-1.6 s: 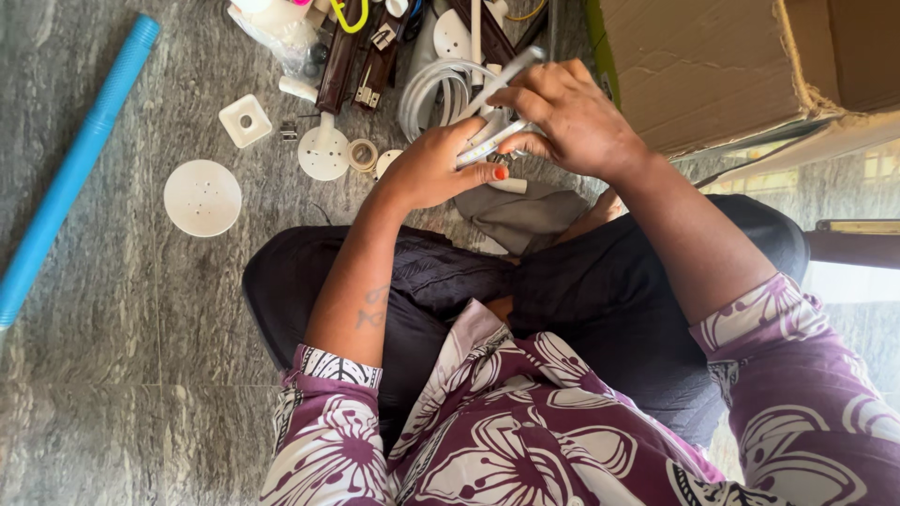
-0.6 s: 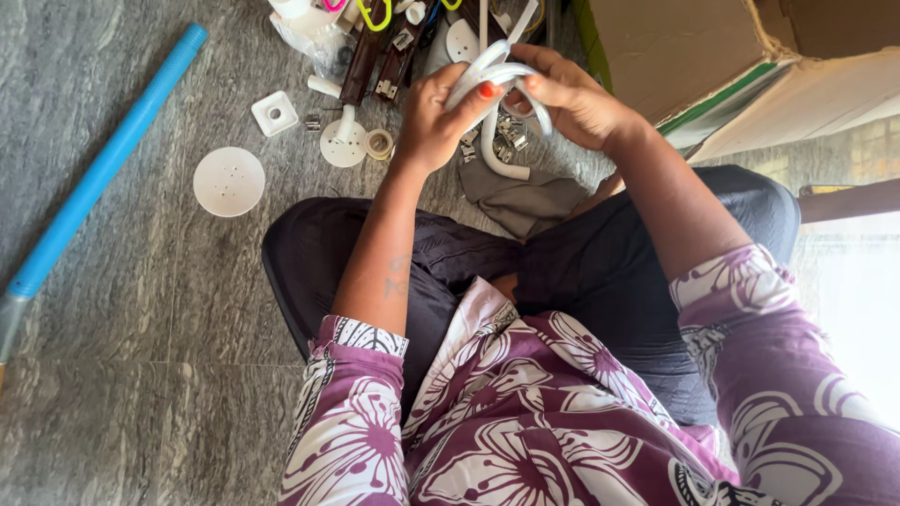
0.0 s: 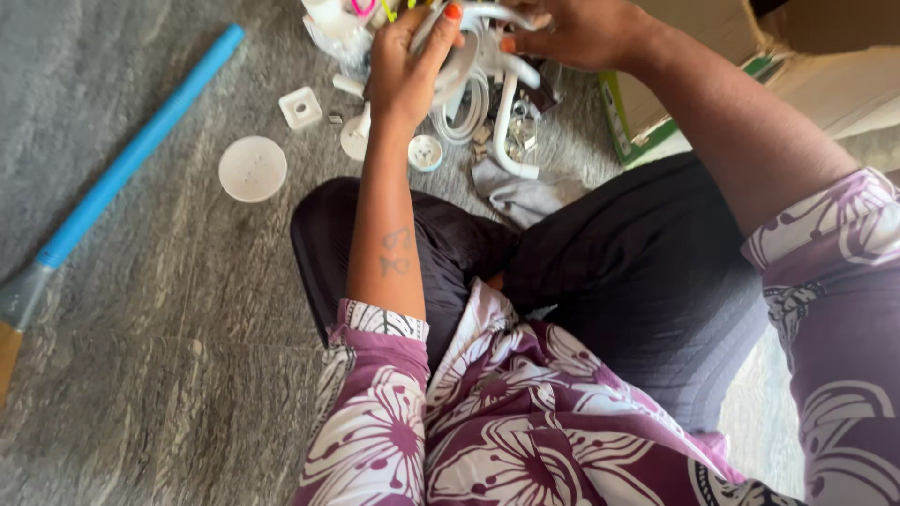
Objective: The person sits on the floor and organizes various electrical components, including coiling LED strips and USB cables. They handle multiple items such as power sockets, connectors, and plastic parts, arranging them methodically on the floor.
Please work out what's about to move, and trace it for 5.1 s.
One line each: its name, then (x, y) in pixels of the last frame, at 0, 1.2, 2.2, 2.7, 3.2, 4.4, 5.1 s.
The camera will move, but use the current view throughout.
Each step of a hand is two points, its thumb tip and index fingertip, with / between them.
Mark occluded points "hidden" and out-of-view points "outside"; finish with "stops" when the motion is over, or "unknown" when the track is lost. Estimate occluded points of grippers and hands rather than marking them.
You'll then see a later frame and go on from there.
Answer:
white LED strip: (471, 42) (470, 81) (483, 79) (487, 128) (506, 131) (494, 123) (492, 127)
left hand: (453, 19)/(458, 41) (412, 31)/(430, 67) (319, 30)/(336, 28) (486, 93)/(487, 92) (397, 43)/(408, 58) (442, 73)/(470, 26) (461, 58)/(463, 21)
right hand: (509, 51)/(507, 13) (494, 99)/(488, 48) (562, 73)/(550, 54) (509, 119)/(502, 51) (602, 23)/(594, 42) (518, 74)/(501, 74) (501, 107)/(479, 120)

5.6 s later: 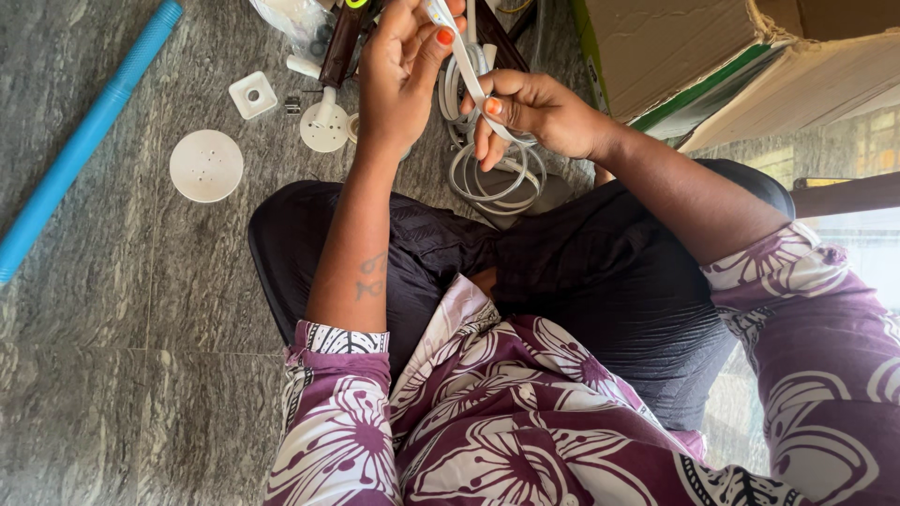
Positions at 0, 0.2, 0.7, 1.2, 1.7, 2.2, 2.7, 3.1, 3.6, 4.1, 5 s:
left hand: (445, 32)/outside (447, 30)/outside (471, 53)/(496, 18) (497, 67)/(511, 34) (494, 68)/(524, 41) (474, 73)/(506, 64) (480, 68)/(497, 56) (492, 70)/(494, 53) (499, 79)/(489, 42) (498, 79)/(490, 21) (506, 103)/(487, 28)
right hand: (490, 103)/(465, 115) (488, 107)/(464, 115) (510, 82)/(474, 61) (520, 60)/(483, 76) (511, 68)/(483, 51) (514, 59)/(496, 28) (498, 65)/(481, 44) (493, 74)/(471, 58) (509, 61)/(487, 16) (510, 77)/(481, 30) (497, 84)/(504, 41)

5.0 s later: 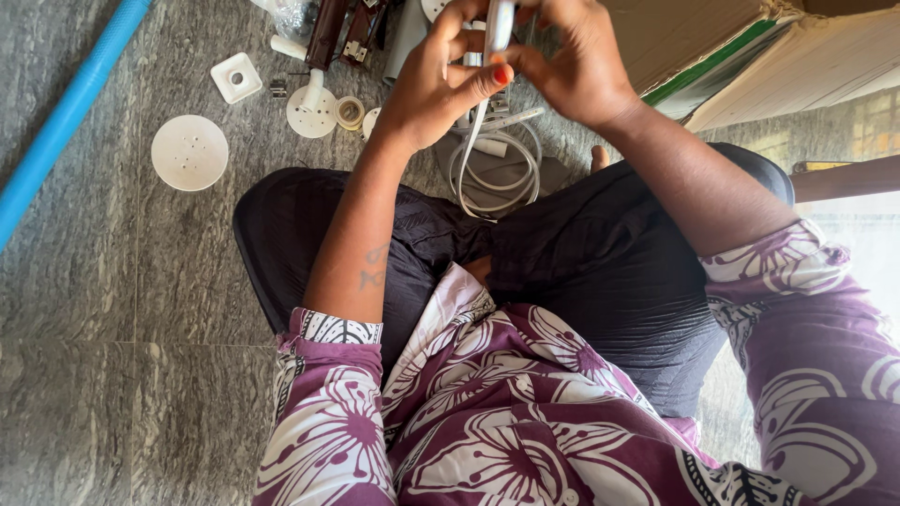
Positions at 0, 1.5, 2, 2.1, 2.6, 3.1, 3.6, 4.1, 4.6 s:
white LED strip: (494, 77) (502, 91) (506, 71) stops
left hand: (508, 78)/outside (497, 77)/(521, 35) (499, 92)/(496, 38) (502, 79)/(497, 27) (534, 78)/(502, 17) (521, 61)/(491, 5) (509, 89)/outside (501, 83)/(498, 11) (479, 77)/(500, 12)
right hand: (498, 58)/(507, 10) (526, 58)/(481, 23) (510, 54)/(498, 17) (509, 55)/(503, 19) (507, 51)/(522, 30) (509, 63)/(507, 16) (552, 68)/(477, 14) (524, 95)/(486, 23) (518, 95)/(484, 38)

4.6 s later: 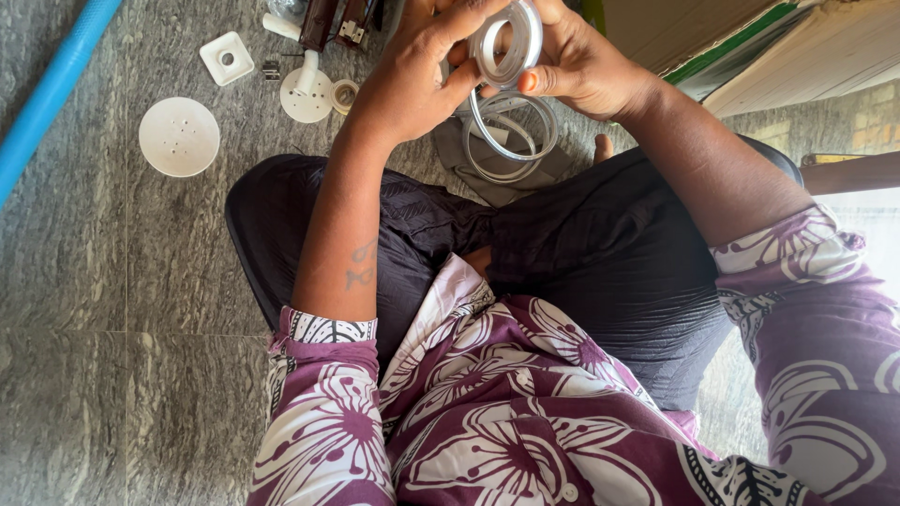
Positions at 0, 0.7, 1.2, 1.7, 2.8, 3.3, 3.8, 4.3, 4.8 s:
white LED strip: (508, 59) (505, 50) (501, 57) (497, 46) (505, 30) (502, 31) (505, 50) (502, 31) (514, 66)
left hand: (481, 64)/outside (491, 69)/outside (511, 51)/(502, 0) (504, 70)/outside (506, 32)/outside (485, 26)/outside (484, 43)/outside (501, 41)/outside (494, 53)/(486, 8)
right hand: (523, 84)/(488, 23) (497, 69)/(497, 10) (495, 58)/(496, 3) (512, 88)/outside outside (505, 19)/(499, 3) (506, 38)/(512, 22) outside/(515, 27) (516, 43)/(513, 22)

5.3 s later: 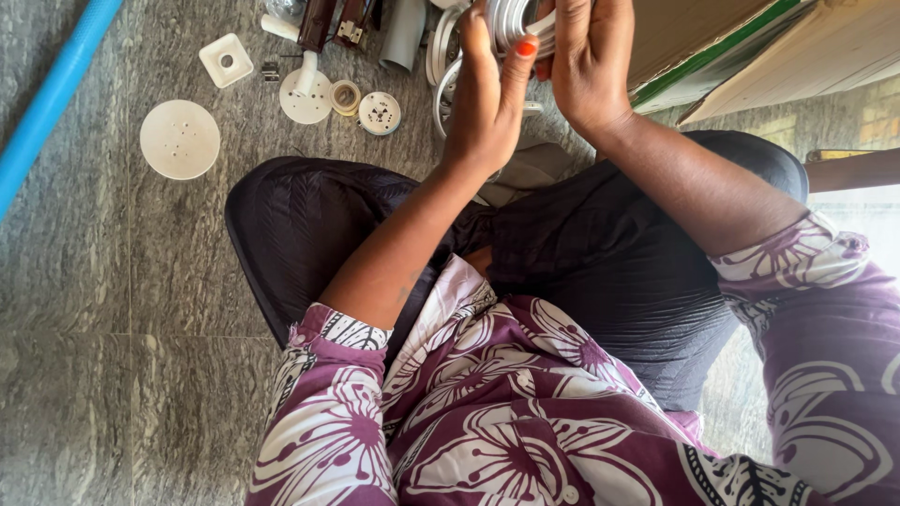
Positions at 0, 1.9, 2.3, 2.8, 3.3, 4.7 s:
white LED strip: (512, 25) (540, 26) (534, 32) (528, 34) stops
left hand: (519, 49)/outside (477, 13)/outside (491, 21)/outside (486, 26)/outside (523, 50)/(511, 7) (533, 56)/outside

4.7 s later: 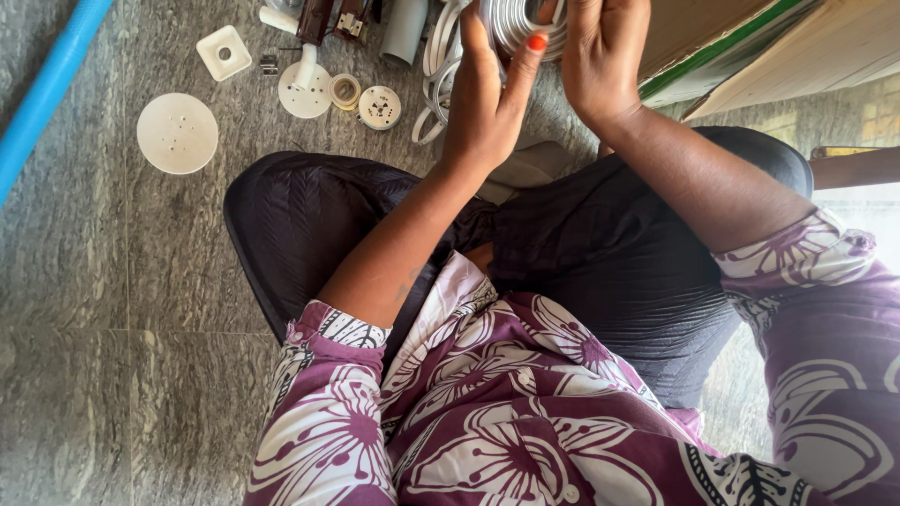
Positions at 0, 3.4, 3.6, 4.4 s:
white LED strip: (525, 28) (545, 42) (551, 23) (542, 31)
left hand: (535, 49)/outside (487, 13)/(508, 36) (485, 12)/outside (508, 23)/outside

